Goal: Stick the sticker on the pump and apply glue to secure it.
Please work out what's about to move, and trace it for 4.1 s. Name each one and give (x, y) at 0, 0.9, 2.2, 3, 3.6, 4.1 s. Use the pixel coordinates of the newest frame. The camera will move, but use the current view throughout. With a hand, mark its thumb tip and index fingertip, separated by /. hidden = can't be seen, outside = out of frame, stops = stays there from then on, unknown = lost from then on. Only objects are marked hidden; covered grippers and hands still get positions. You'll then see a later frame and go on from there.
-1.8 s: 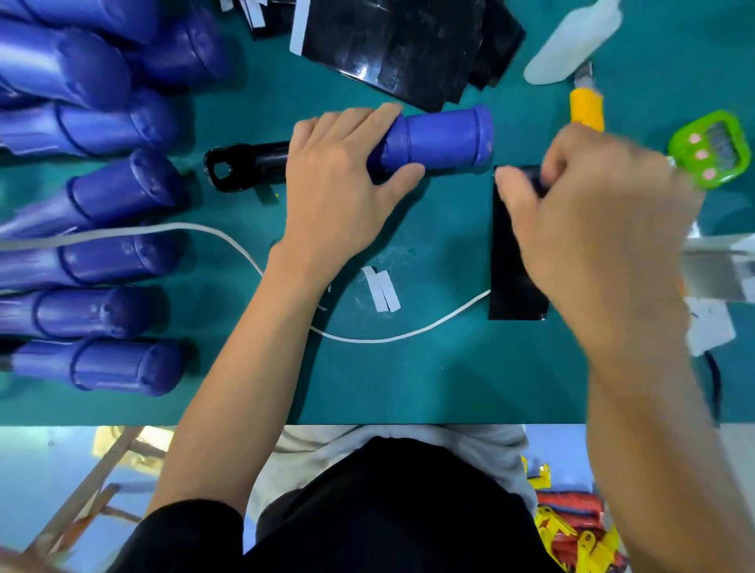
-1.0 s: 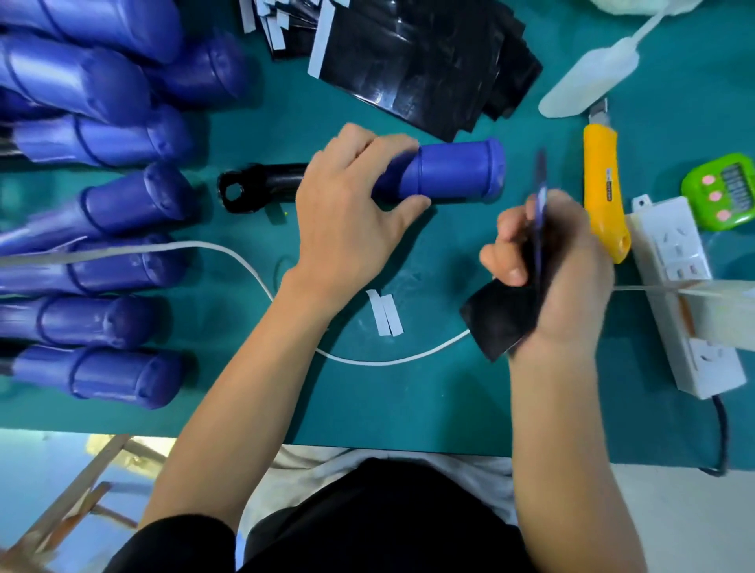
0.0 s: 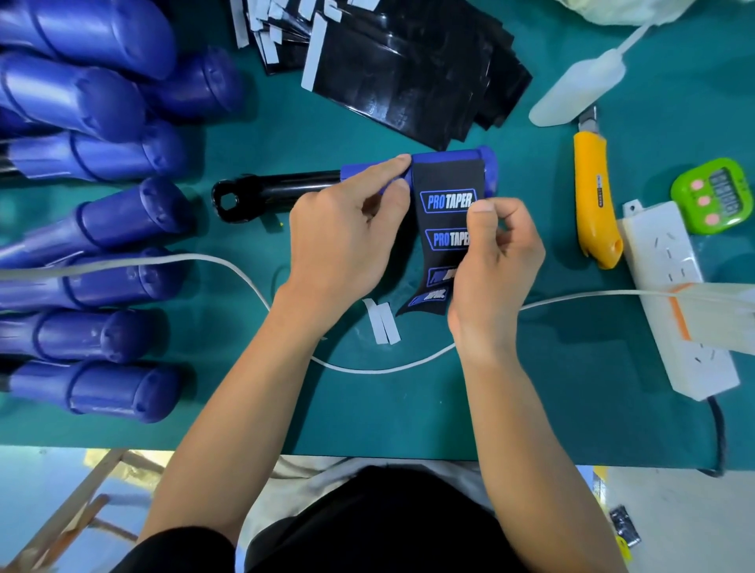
blue and black pump: (360, 184) (360, 190) (368, 188) (364, 189) (362, 190) (373, 168)
black ProTaper sticker: (447, 236) (448, 241) (449, 246) (444, 249) (447, 245) (469, 204)
left hand: (391, 175)/(399, 156) (414, 160)/(407, 165) (408, 193)/(409, 179) (401, 206)/(384, 159) (398, 208)/(381, 162) (399, 196)/(392, 133)
right hand: (482, 202)/(469, 218) (525, 197)/(532, 209) (485, 160)/(494, 126) (458, 164)/(506, 113) (461, 176)/(515, 108) (451, 218)/(528, 137)

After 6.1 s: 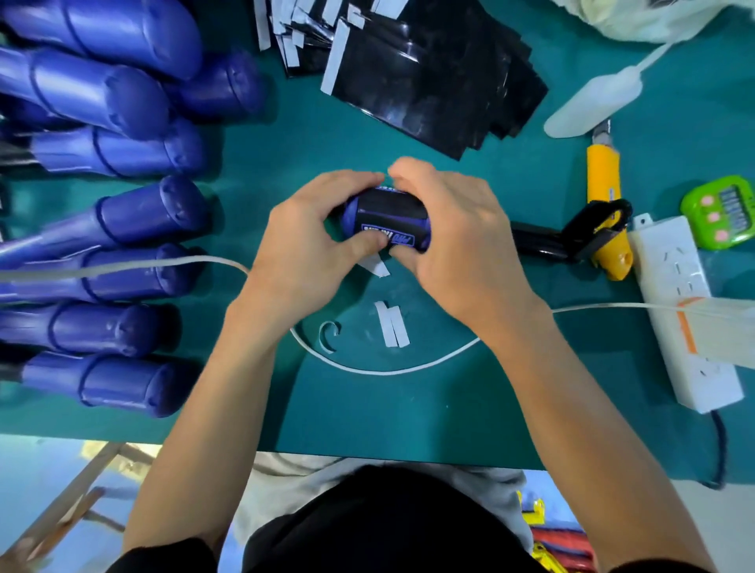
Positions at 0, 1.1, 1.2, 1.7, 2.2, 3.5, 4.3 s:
blue and black pump: (478, 232) (499, 229) (499, 229) (501, 230) (495, 234) stops
black ProTaper sticker: (392, 216) (406, 226) stops
left hand: (377, 244)/(376, 180) (385, 248)/(379, 197) (383, 249)/(378, 200) (397, 249)/(385, 207) (383, 239)/(388, 205) (414, 254)/(399, 208) (391, 242)/(402, 212)
right hand: (366, 232)/(358, 160) (432, 233)/(443, 233) (437, 229)/(442, 236) (439, 228)/(442, 241) (435, 234)/(441, 214) (431, 238)/(437, 251) (424, 233)/(442, 244)

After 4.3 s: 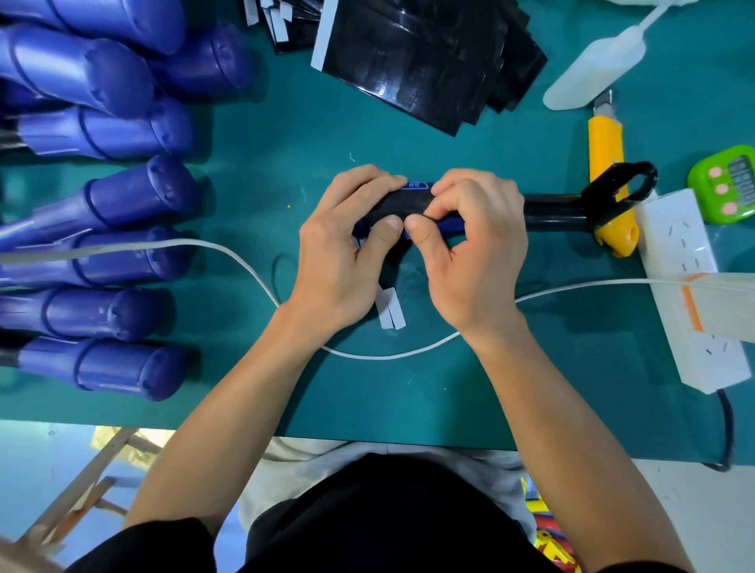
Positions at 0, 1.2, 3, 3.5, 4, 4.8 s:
blue and black pump: (498, 211) (496, 209) (488, 200) stops
translucent white glue bottle: (598, 67) (598, 67) (598, 67) (598, 67) (598, 67) (610, 50)
left hand: (386, 220)/(396, 189) (374, 212)/(391, 189) (399, 239)/(391, 182) stops
right hand: (419, 209)/(438, 221) (436, 211)/(436, 210) (432, 184)/(453, 181) unknown

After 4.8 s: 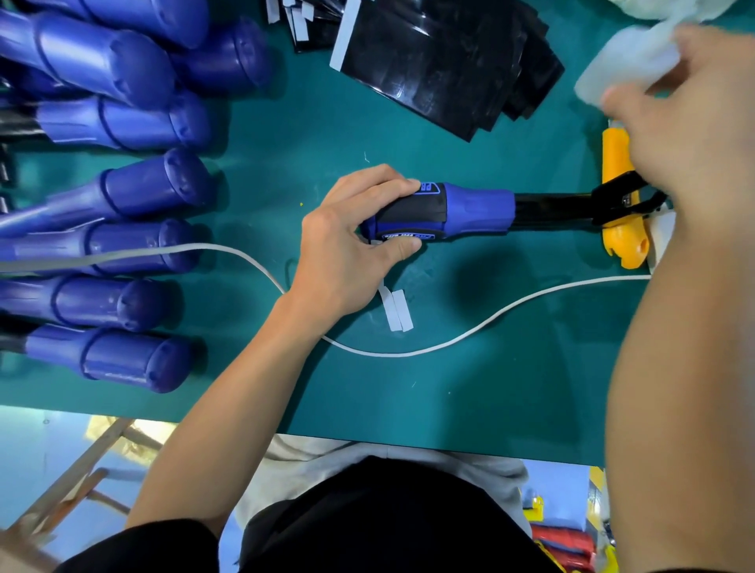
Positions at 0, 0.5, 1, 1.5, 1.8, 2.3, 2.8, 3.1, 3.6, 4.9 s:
translucent white glue bottle: (631, 61) (553, 279) (540, 303) (529, 295) (529, 294) (528, 294) (526, 297) (519, 299) (528, 309) (554, 106)
right hand: (610, 85)/(631, 75) (535, 298)/(558, 272) (513, 299)/(533, 284) (507, 295)/(523, 282) (507, 294)/(522, 281) (506, 293)/(520, 282) (505, 296)/(520, 283) (500, 297)/(513, 285) (508, 306)/(524, 292) (440, 201)/(429, 181)

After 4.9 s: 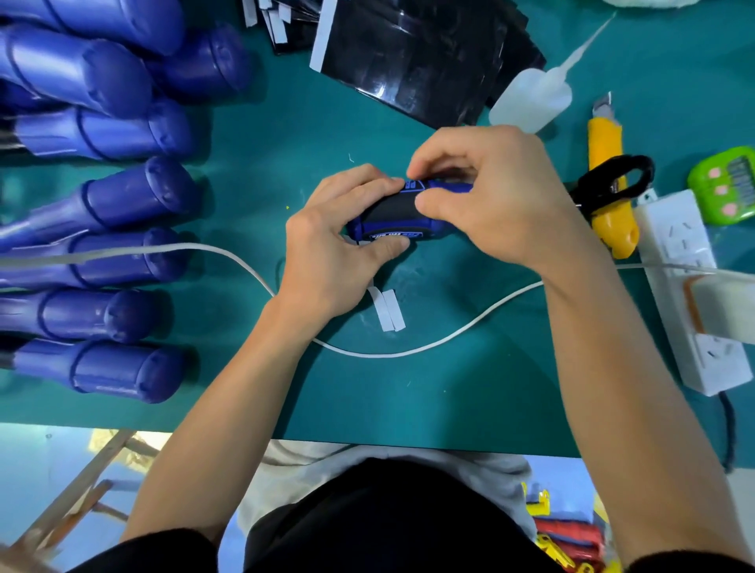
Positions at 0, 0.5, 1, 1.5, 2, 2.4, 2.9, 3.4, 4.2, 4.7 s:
translucent white glue bottle: (533, 99) (533, 99) (533, 99) (533, 99) (533, 99) (533, 99) (531, 98) (512, 176) (550, 131) (502, 164)
left hand: (400, 243)/(392, 187) (400, 245)/(395, 189) (400, 245)/(395, 189) (397, 244)/(393, 190) (398, 245)/(393, 189) (399, 243)/(392, 188) (398, 240)/(392, 189) (399, 243)/(391, 191) (397, 234)/(391, 178) (402, 226)/(396, 173)
right hand: (424, 199)/(412, 180) (429, 213)/(426, 185) (429, 211)/(437, 193) (428, 204)/(442, 185) (420, 209)/(423, 193) (620, 136)/(654, 56) (534, 123)/(544, 87) (499, 200)/(508, 145) (576, 120)/(521, 130) (439, 162)/(449, 183)

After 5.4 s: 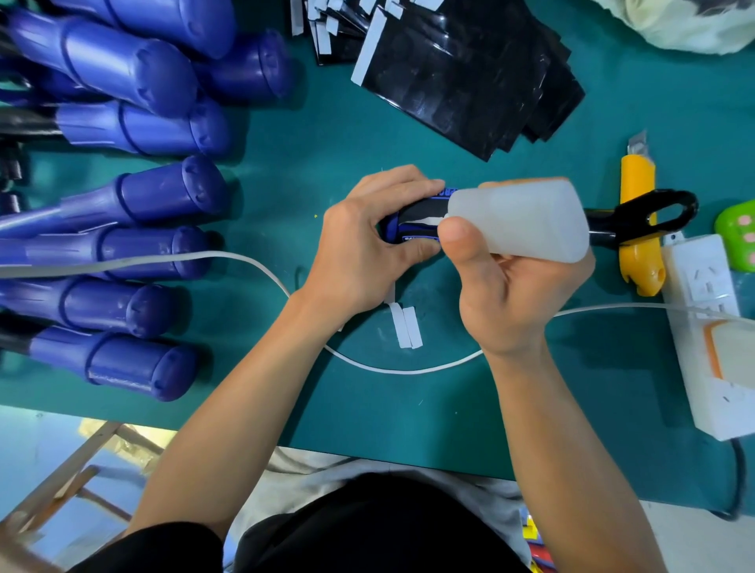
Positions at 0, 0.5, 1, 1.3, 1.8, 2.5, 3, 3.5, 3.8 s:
translucent white glue bottle: (517, 220) (515, 221) (515, 223) (521, 225) (535, 227) (540, 226) (550, 229) (557, 231) (561, 231)
right hand: (461, 215)/(473, 204) (461, 218)/(473, 210) (461, 214)/(473, 207) (465, 218)/(481, 206) (471, 218)/(493, 204) (474, 217)/(492, 208) (482, 219)/(499, 207) (495, 220)/(503, 213) (500, 219)/(509, 214)

